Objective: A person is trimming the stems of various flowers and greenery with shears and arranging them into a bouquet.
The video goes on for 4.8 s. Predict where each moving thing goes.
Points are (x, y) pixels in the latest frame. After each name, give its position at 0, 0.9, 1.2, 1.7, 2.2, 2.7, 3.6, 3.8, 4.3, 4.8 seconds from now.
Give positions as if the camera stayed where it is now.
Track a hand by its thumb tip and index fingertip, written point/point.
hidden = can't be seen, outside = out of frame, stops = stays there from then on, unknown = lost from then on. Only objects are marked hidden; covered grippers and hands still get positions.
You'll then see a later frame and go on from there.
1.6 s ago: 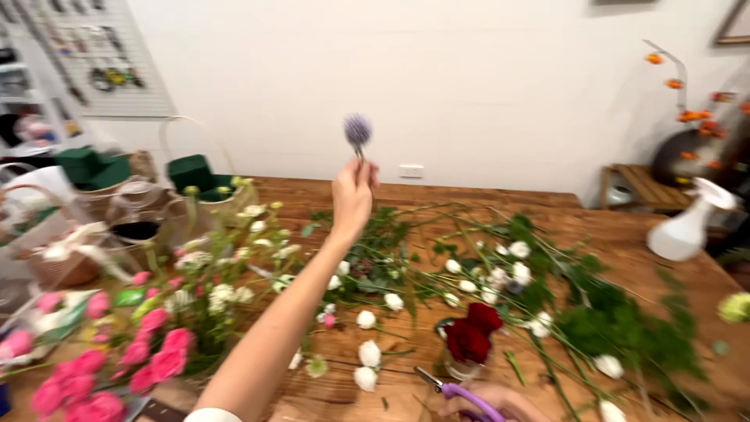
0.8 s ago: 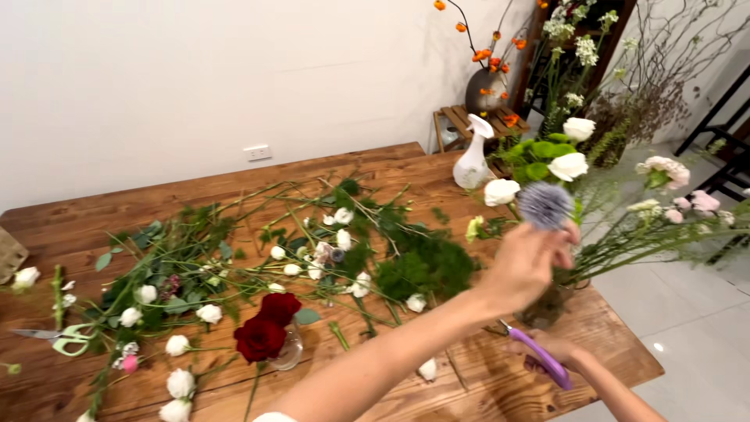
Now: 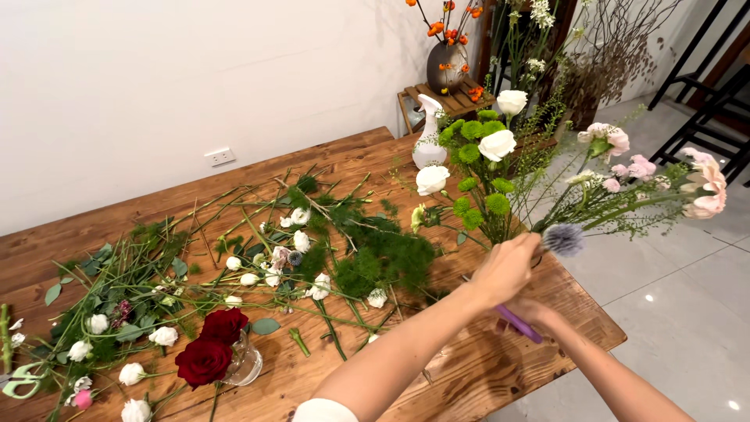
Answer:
purple-handled shears: (512, 319) (480, 303) (428, 263) (289, 286) (369, 223) (364, 228) (350, 254) (350, 251) (351, 249) (346, 253)
purple globe thistle stem: (562, 240) (535, 243) (543, 241) stops
lisianthus stem with green buds: hidden hidden hidden hidden hidden hidden (347, 216) (347, 216) (350, 224) (336, 199)
left hand: (528, 256)/(537, 255) (497, 265)/(520, 249) (355, 245)/(364, 239) (119, 323)/(131, 318) (237, 240)/(243, 238) (319, 183)/(322, 185) (302, 212)/(301, 216) (315, 216)/(313, 215) (318, 220)/(319, 215) (303, 208)/(308, 203)
right hand: (487, 303)/(490, 307) (462, 301)/(469, 315) (407, 264)/(416, 262) (271, 292)/(279, 298) (370, 234)/(368, 215) (360, 227)/(365, 223) (349, 255)/(356, 257) (348, 255)/(354, 255) (344, 258)/(350, 252) (343, 264)/(354, 257)

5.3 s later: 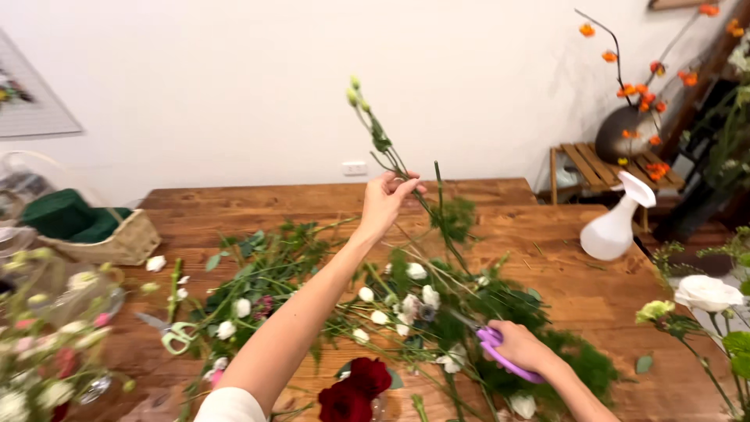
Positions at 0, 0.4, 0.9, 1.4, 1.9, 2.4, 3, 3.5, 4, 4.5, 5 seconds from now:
purple-handled shears: (490, 340) (478, 320) (465, 303) (465, 357) (459, 361) (461, 373) (484, 408) (485, 384) (494, 363) (491, 405) outside
lisianthus stem with green buds: (382, 143) (288, 252) (265, 248) (280, 258) (277, 267) (342, 228) (403, 280) (429, 284) (439, 282) (433, 282) (462, 289)
left hand: (416, 179)/(419, 178) (328, 248)/(331, 253) (312, 245)/(317, 241) (327, 264)/(324, 261) (322, 276)/(326, 275) (366, 285)/(367, 285) (448, 351)/(440, 354) (453, 361)/(446, 348) (465, 360)/(460, 355) (447, 343)/(445, 347) (460, 354)/(455, 357)
right hand: (484, 349)/(485, 346) (453, 312)/(455, 313) (440, 296)/(448, 296) (451, 330)/(445, 364) (437, 336)/(445, 370) (438, 362)/(449, 386) (452, 409)/(475, 381) (454, 384)/(467, 364) (465, 366)/(475, 348) (462, 382)/(469, 405) (469, 399)/outside

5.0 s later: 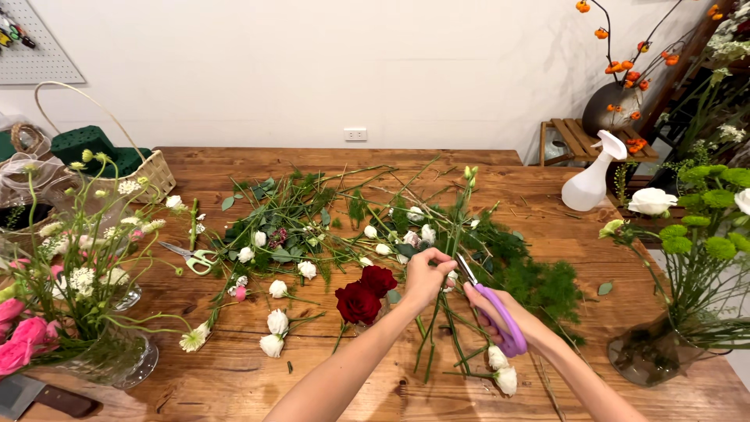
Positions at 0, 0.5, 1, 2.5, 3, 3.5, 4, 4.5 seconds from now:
purple-handled shears: (487, 302) (491, 304) (491, 307) (540, 330) (634, 384) outside outside outside
lisianthus stem with green buds: (459, 213) (462, 219) (469, 222) (546, 132) (704, 169) (621, 159) (590, 154) outside
left hand: (456, 262)/(451, 264) (457, 265)/(452, 269) (462, 266)/(456, 270) (533, 211)/(529, 177) (727, 251)/(722, 249) (678, 215)/(674, 219) (660, 221)/(663, 228) (739, 322)/outside
right hand: (463, 284)/(473, 307) (465, 284)/(480, 311) (468, 286)/(479, 314) (513, 304)/(532, 334) (607, 385)/(619, 353) (729, 344)/(727, 296) outside (748, 313)/outside

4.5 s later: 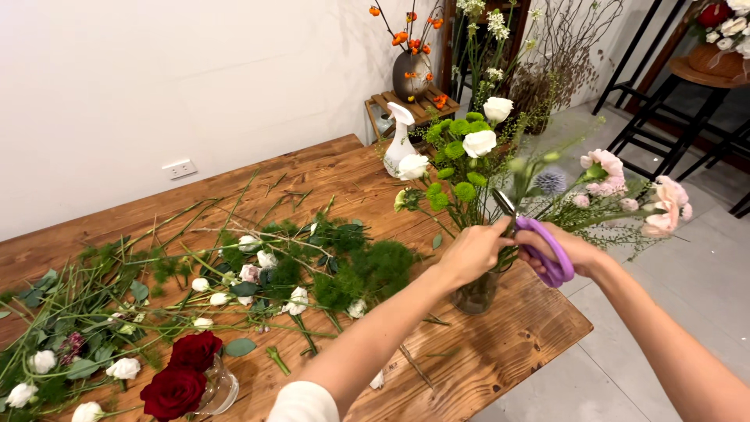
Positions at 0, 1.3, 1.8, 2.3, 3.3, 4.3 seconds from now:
purple-handled shears: (531, 237) (467, 264) (377, 351) (285, 334) (264, 284) (158, 280)
thin stem with spiky green bud: hidden hidden hidden hidden (14, 267) outside
left hand: (501, 245)/(511, 225) (134, 290)/(142, 284) (121, 343)/(127, 342) (111, 418)/(117, 406) (15, 287)/(21, 292) outside
right hand: (505, 233)/(521, 259) (473, 251)/(444, 239) (357, 326)/(368, 333) (264, 346)/(277, 334) (245, 294)/(254, 290) (122, 289)/(134, 282)

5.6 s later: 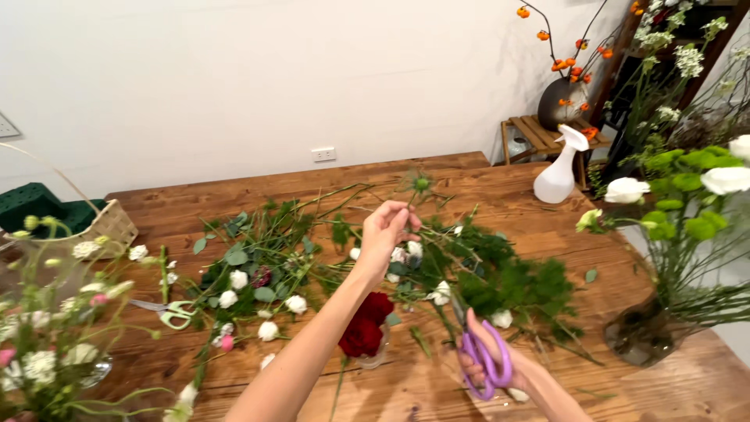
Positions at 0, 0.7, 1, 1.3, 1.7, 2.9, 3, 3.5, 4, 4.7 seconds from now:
purple-handled shears: (476, 343) (630, 369) (685, 385) (700, 393) (702, 391) (728, 371) (729, 370) (731, 368) (687, 349) (714, 392)
thin stem with spiky green bud: (421, 184) outside outside outside (698, 331) (694, 295) (692, 290) hidden hidden (709, 256)
wispy green sprig: hidden hidden hidden hidden outside outside outside outside (558, 59) hidden
left hand: (406, 211)/(413, 210) outside outside outside (716, 278)/(731, 267) (677, 302)/(710, 291) (680, 307)/(708, 289) (734, 268)/outside (612, 141)/(606, 135) (532, 300)/(531, 295)
right hand: (467, 312)/(466, 351) (594, 353)/(613, 375) (642, 365)/(675, 400) (663, 375)/(680, 400) (659, 369)/(690, 395) (732, 339)/(694, 367) (732, 339)/(692, 362) (739, 335)/(696, 361) (700, 312)/(664, 334) (680, 388)/(695, 394)

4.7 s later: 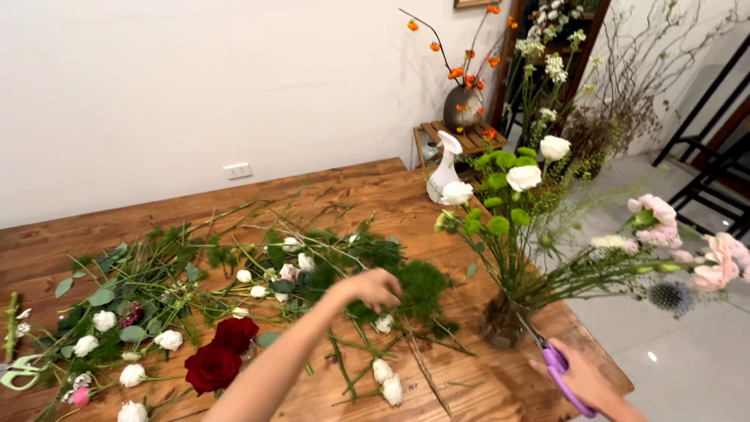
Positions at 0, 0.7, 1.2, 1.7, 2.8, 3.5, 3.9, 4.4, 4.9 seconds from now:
purple-handled shears: (555, 363) (568, 320) (558, 335) (551, 324) (560, 362) (572, 341) (574, 315) (576, 300) (573, 334)
purple globe thistle stem: (671, 295) (671, 295) (596, 344) (620, 335) (637, 342) (637, 342) (653, 292) (655, 268) (647, 312)
lisianthus stem with green buds: (619, 277) (619, 277) (560, 300) (581, 296) (604, 299) (604, 299) (611, 279) hidden hidden
thin stem with spiky green bud: (546, 241) hidden hidden hidden (486, 274) (495, 288) (497, 293) (495, 292) (494, 305)
bouquet of white, green and pink flowers: (568, 229) (569, 226) (577, 248) (571, 242) (575, 232) (575, 232) (570, 232) (597, 211) (591, 251)
left hand: (397, 302)/(402, 296) (516, 297)/(521, 277) (516, 283)/(509, 281) (514, 285)/(515, 284) (514, 268)/(524, 267) (516, 289)/(516, 293) (510, 306)/(479, 271) (547, 283)/(521, 232) (514, 283)/(514, 276)
right hand: (530, 365)/(543, 367) (554, 304)/(559, 306) (559, 317)/(553, 312) (537, 313)/(553, 305) (545, 335)/(542, 341) (547, 319)/(556, 319) (550, 294)/(556, 298) (547, 285)/(548, 295) (543, 315)/(543, 322)

